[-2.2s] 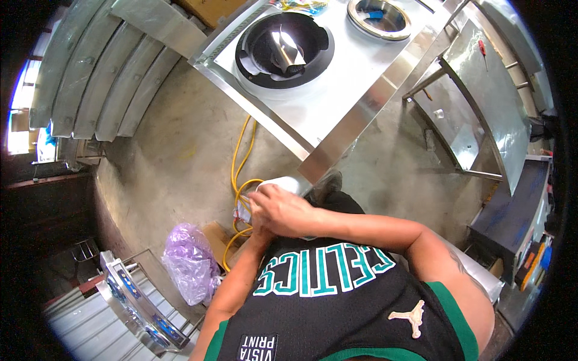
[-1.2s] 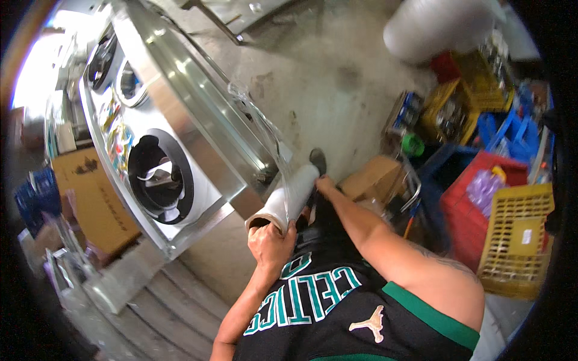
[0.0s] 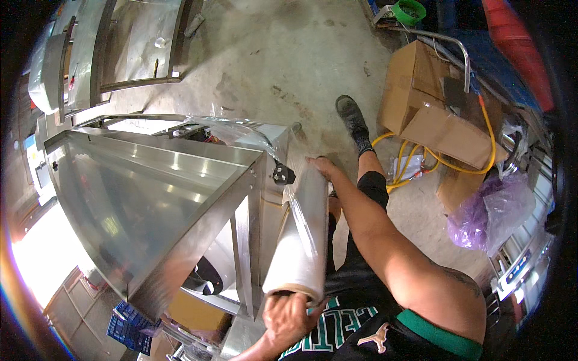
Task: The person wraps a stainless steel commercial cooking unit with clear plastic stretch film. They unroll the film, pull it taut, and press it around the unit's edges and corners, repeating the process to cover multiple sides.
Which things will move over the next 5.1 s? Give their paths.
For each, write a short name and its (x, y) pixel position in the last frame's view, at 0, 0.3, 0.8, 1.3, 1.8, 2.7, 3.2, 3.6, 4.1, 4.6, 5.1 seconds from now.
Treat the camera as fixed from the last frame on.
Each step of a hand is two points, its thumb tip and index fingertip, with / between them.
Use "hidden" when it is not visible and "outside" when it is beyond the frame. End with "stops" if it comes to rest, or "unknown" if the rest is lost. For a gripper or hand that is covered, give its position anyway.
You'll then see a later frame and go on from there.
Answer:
roll of clear stretch film: (301, 230) (282, 247) (281, 257) (296, 295) (287, 320) (248, 306) (221, 296) (207, 300) (179, 287) (151, 269) (127, 258)
left hand: (324, 302)/(304, 304) (298, 307)/(273, 313) (276, 317)/(259, 318) (282, 346)/(271, 342) (282, 360)/(272, 358) (247, 337)/(239, 334) (213, 325)/(207, 322) (192, 324)/(186, 316) (159, 311)/(157, 304) (126, 289)/(125, 282) (108, 276)/(106, 269)
right hand: (305, 156)/(309, 165) (311, 168)/(310, 178) (332, 177)/(328, 183) (358, 237)/(355, 235) (343, 274)/(336, 271) (284, 269)/(280, 268) (270, 278)/(273, 272) (249, 296)/(247, 290) (213, 288)/(214, 283) (182, 275)/(183, 271) (158, 265)/(159, 260)

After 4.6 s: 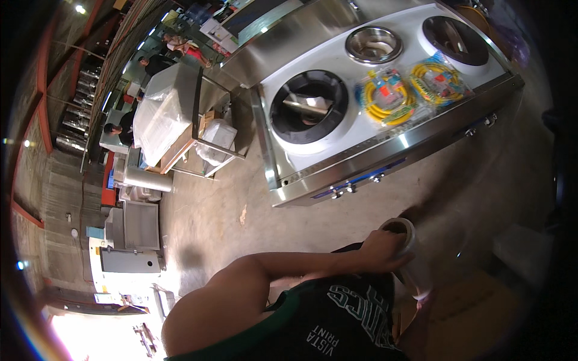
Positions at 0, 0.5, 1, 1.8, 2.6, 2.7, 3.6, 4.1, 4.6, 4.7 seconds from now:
roll of clear stretch film: (408, 255) (331, 285) (275, 259) (258, 216) (260, 190) (258, 191) (238, 192) (239, 163) (219, 142) (225, 140)
left hand: (409, 257)/(397, 245) (304, 300)/(297, 284) (243, 265)/(244, 253) (231, 230)/(234, 221) (234, 200)/(234, 190) (229, 197)/(229, 186) (209, 168)/(212, 158) (206, 145)/(213, 136) (213, 146)/(219, 141) (216, 144)/(222, 140)
right hand: (433, 284)/(429, 282) (376, 310)/(372, 304) (323, 288)/(318, 285) (303, 241)/(300, 237) (295, 225)/(293, 220) (289, 229)/(285, 224) (245, 241)/(249, 234) (243, 204)/(246, 203) (212, 143)/(217, 157) (216, 140)/(226, 153)

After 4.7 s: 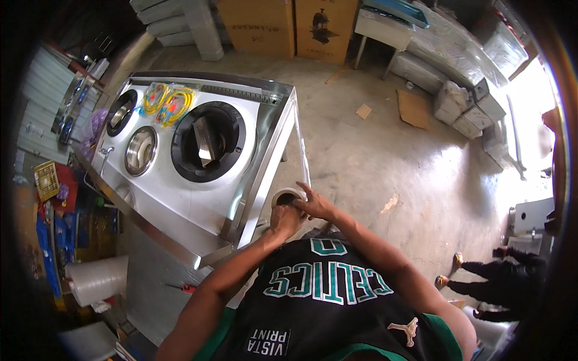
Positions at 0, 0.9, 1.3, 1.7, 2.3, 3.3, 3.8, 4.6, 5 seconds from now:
roll of clear stretch film: (288, 200) (277, 215) (274, 209) (277, 193) (305, 167) (300, 178) (289, 204) (253, 254) (252, 250)
stainless steel commercial cooking unit: (172, 144) (178, 142) (176, 145) (172, 141) (179, 140) (186, 152) stops
left hand: (307, 215)/(297, 213) (200, 254)/(198, 249) (204, 253)/(207, 251) (219, 237)/(221, 236) (256, 199)/(255, 197) (309, 194)/(299, 195) (305, 205)/(296, 203) (259, 270)/(250, 261) (242, 252)/(234, 250)
right hand: (294, 201)/(299, 187) (282, 206)/(278, 199) (277, 203)/(275, 196) (279, 186)/(278, 179) (305, 159)/(298, 155) (320, 152)/(321, 144) (315, 184)/(313, 189) (279, 229)/(274, 235) (289, 240)/(281, 244)

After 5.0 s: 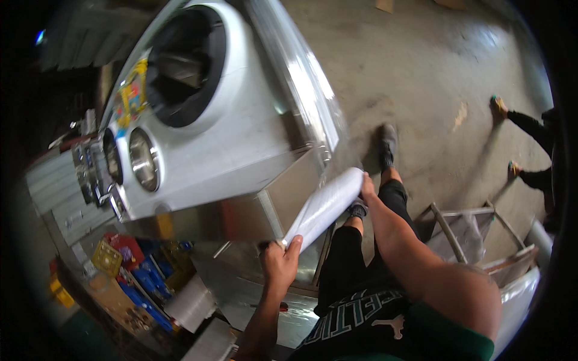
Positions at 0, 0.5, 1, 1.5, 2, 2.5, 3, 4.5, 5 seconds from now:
roll of clear stretch film: (318, 210) (313, 202) (288, 203) (305, 191) (325, 210) (304, 210) (234, 226) (197, 210) (207, 208)
left hand: (299, 239)/(286, 238) (303, 238)/(289, 235) (305, 224)/(302, 215) (307, 259)/(315, 249) (300, 193)/(329, 188) (275, 205)/(287, 191) (234, 215)/(247, 202) (160, 224)/(173, 220) (148, 229)/(161, 227)
right hand: (364, 169)/(354, 177) (352, 184)/(359, 176) (284, 207)/(307, 196) (331, 212)/(335, 193) (346, 217)/(339, 197) (271, 236)/(253, 214) (220, 239)/(215, 232) (196, 204)/(197, 195) (206, 205)/(209, 196)

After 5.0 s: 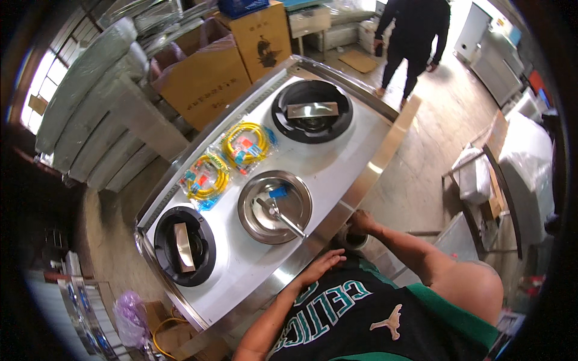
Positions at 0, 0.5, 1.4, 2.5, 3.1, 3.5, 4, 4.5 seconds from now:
roll of clear stretch film: (352, 235) (348, 242) (342, 245) (284, 290) (256, 347) (247, 357) (216, 338) (207, 333)
left hand: (335, 258)/(341, 253) (335, 279)/(336, 262) (342, 260)/(335, 256) (313, 311)/(299, 311) outside outside (214, 360)/(209, 356) (208, 356)/(204, 350)
right hand: (352, 229)/(348, 223) (340, 238)/(337, 236) (371, 234)/(371, 229) (318, 277)/(311, 278) (304, 328)/(295, 326) (294, 339)/(287, 337) (260, 320)/(257, 319) (248, 313)/(242, 315)

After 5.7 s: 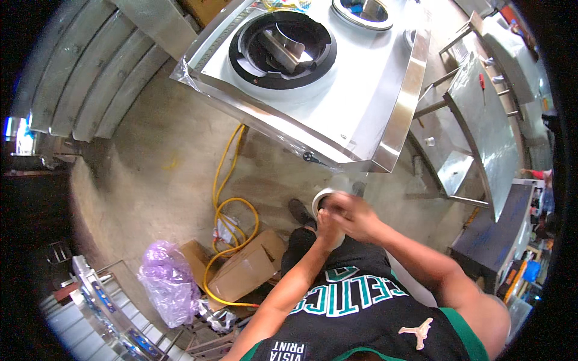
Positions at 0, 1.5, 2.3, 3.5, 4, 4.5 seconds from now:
roll of clear stretch film: (327, 209) (324, 207) (310, 183) (276, 168) (239, 163) (196, 141)
left hand: (349, 207)/(338, 204) (346, 209)/(342, 210) (322, 196)/(309, 195) (286, 197)/(281, 182) (219, 163)/(224, 146) (158, 119)/(169, 110)
right hand: (338, 214)/(336, 207) (312, 165)/(311, 154) (335, 203)/(338, 199) (305, 179)/(297, 176) (270, 210)/(264, 204) (217, 202)/(217, 197)

